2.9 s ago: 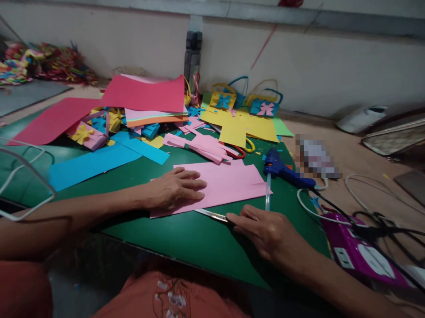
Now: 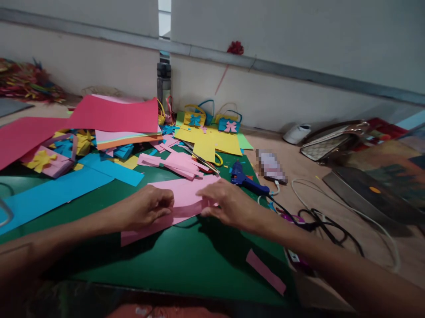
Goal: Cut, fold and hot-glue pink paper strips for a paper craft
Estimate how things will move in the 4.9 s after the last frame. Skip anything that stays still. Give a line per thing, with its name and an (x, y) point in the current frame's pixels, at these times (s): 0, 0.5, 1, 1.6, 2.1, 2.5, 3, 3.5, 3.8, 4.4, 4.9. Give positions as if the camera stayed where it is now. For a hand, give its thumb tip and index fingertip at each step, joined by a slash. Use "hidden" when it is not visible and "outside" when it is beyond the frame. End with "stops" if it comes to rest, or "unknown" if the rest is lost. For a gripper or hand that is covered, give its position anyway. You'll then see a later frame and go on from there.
folded pink paper strip: (179, 213) (220, 186) (194, 209) (192, 191) (204, 180) (201, 186) (195, 186) (197, 186) (196, 185) (197, 165) (188, 158)
left hand: (172, 207)/(166, 213) (169, 216)/(179, 212) (181, 204)/(186, 202) (175, 164)/(180, 168) (180, 166)/(169, 131) (199, 169)/(209, 164) (198, 159)/(199, 152) (195, 155)/(197, 147) (195, 156)/(197, 149) (188, 143)/(186, 141) (178, 139)/(177, 140)
right hand: (201, 205)/(199, 201) (229, 198)/(232, 209) (212, 222)/(204, 225) (231, 206)/(223, 214) (225, 196)/(227, 206) (212, 211)/(215, 217) (204, 211)/(206, 224) (207, 209)/(212, 217) (206, 210)/(213, 215) (208, 185)/(209, 167) (196, 162)/(196, 156)

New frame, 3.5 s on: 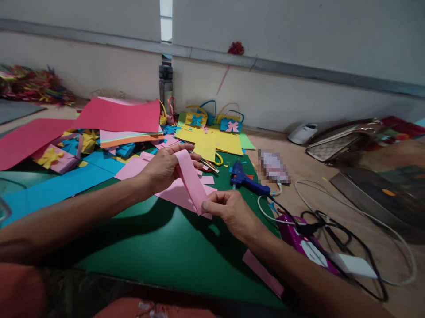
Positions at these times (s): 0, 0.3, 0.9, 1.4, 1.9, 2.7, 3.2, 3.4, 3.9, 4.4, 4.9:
folded pink paper strip: (193, 182) (193, 182) (194, 162) (187, 157) (184, 159) (181, 172) (179, 220) (181, 221) (180, 226) (189, 227) (201, 187)
left hand: (191, 152)/(194, 145) (191, 153)/(194, 146) (185, 140)/(184, 139) (178, 138)/(177, 139) (172, 145)/(171, 144) (160, 168)/(168, 161) (198, 213)/(181, 220) (196, 212)/(179, 218) (199, 213)/(175, 220) (201, 226)/(188, 234) (187, 189)/(179, 188)
right hand: (202, 205)/(207, 213) (202, 207)/(208, 211) (205, 182)/(207, 165) (195, 160)/(196, 155) (194, 155)/(196, 157) (204, 184)/(197, 171) (195, 212)/(191, 194) (196, 219)/(195, 209) (197, 212)/(196, 217) (206, 206)/(207, 217) (234, 181)/(232, 191)

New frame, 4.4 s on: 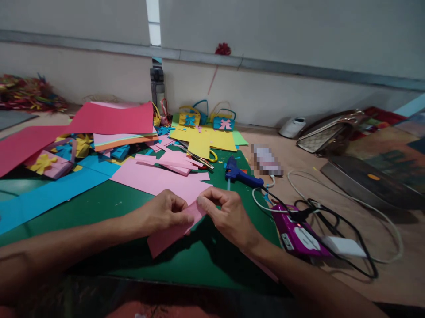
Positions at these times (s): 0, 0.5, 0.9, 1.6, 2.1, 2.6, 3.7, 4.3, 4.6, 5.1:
folded pink paper strip: (186, 220) (195, 181) (192, 178) (193, 171) (183, 169) (183, 170) (213, 203) (212, 201) (206, 195) (176, 227)
left hand: (197, 219)/(186, 227) (181, 183)/(174, 184) (178, 171)/(169, 171) (181, 170)/(180, 172) (192, 167)/(201, 173) (186, 167)/(198, 172) (211, 216)/(207, 228) (207, 213)/(199, 230) (184, 201)/(193, 202) (157, 218)/(171, 217)
right hand: (201, 198)/(203, 209) (227, 173)/(225, 182) (224, 174)/(222, 182) (223, 172)/(222, 183) (206, 187)/(207, 197) (199, 193)/(201, 207) (220, 190)/(218, 194) (225, 187)/(222, 197) (227, 196)/(219, 202) (192, 258)/(189, 252)

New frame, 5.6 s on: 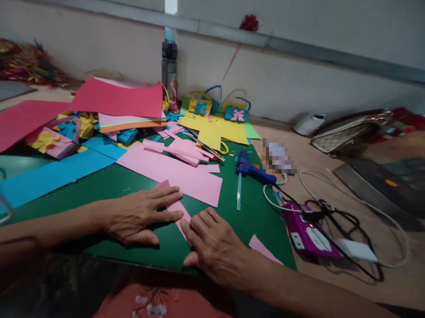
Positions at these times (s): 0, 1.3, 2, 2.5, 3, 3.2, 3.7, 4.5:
metal craft knife: (211, 151) (204, 145) (233, 225) (225, 229) (225, 234) (224, 233) (217, 232) (214, 234)
left hand: (157, 246)/(184, 214) (175, 268)/(190, 224) (169, 229)/(182, 211) (173, 226)/(187, 210) (173, 226)/(185, 217) (174, 225)/(186, 216) (175, 229)/(187, 217) (177, 228)/(187, 216)
right hand: (178, 260)/(184, 229) (205, 149)/(208, 142) (253, 226)/(240, 227) (246, 227)/(232, 227) (245, 230)/(231, 229) (244, 229)/(230, 229) (236, 226)/(223, 231) (234, 228)/(221, 234)

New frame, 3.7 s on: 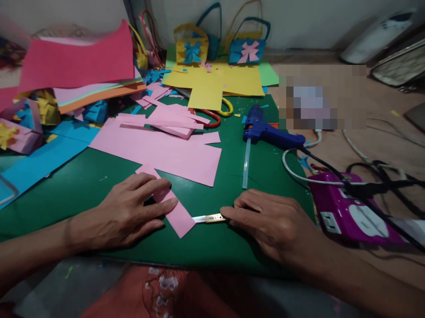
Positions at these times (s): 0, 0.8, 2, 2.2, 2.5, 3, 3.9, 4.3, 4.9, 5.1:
metal craft knife: (215, 218) (212, 221) (212, 125) (200, 109) (212, 123) stops
wide pink paper sheet: (157, 151) (157, 151) (157, 151) (157, 151) (157, 151) (157, 151) (157, 151) (151, 159) (143, 139) (133, 126)
folded pink paper strip: (170, 203) (169, 202) (174, 207) (175, 205) (163, 204) (166, 190) (171, 183) (177, 187) (156, 181) (162, 182)
flat pink paper strip: hidden hidden hidden hidden hidden hidden hidden hidden (168, 157) (144, 144)
left hand: (162, 219)/(176, 203) (163, 218)/(176, 203) (169, 216)/(178, 199) (174, 213)/(179, 193) (166, 214)/(172, 180) (149, 176)/(158, 160) (163, 200)/(158, 195) (166, 199)/(166, 186) (146, 158)/(144, 153) (136, 147)/(135, 147)
right hand: (239, 211)/(223, 216) (237, 214)/(221, 220) (226, 129)/(212, 120) (205, 109)/(197, 103) (185, 196)/(191, 192) (191, 204)/(188, 200) (200, 185)/(197, 190) (198, 175)/(203, 175) (195, 183)/(194, 181) (205, 181)/(200, 181)

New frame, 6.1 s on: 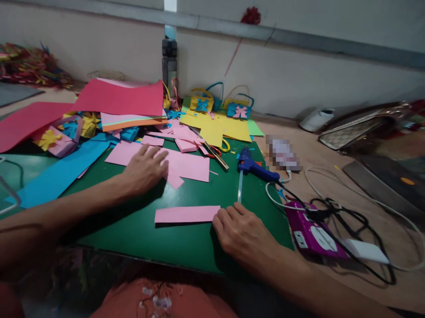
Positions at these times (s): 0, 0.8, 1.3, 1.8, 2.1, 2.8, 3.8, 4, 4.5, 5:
folded pink paper strip: (188, 215) (201, 215) stops
left hand: (166, 169)/(168, 169) (188, 217)/(188, 219) (184, 214)/(183, 221) (186, 211)/(182, 219) (187, 210)/(182, 218) (187, 207)/(180, 216) (186, 210)/(181, 218) stops
right hand: (223, 224)/(220, 228) (212, 222)/(211, 228) (215, 216)/(214, 227) (214, 212)/(213, 220) (214, 211)/(213, 220) (213, 208)/(215, 218) (213, 209)/(216, 221) stops

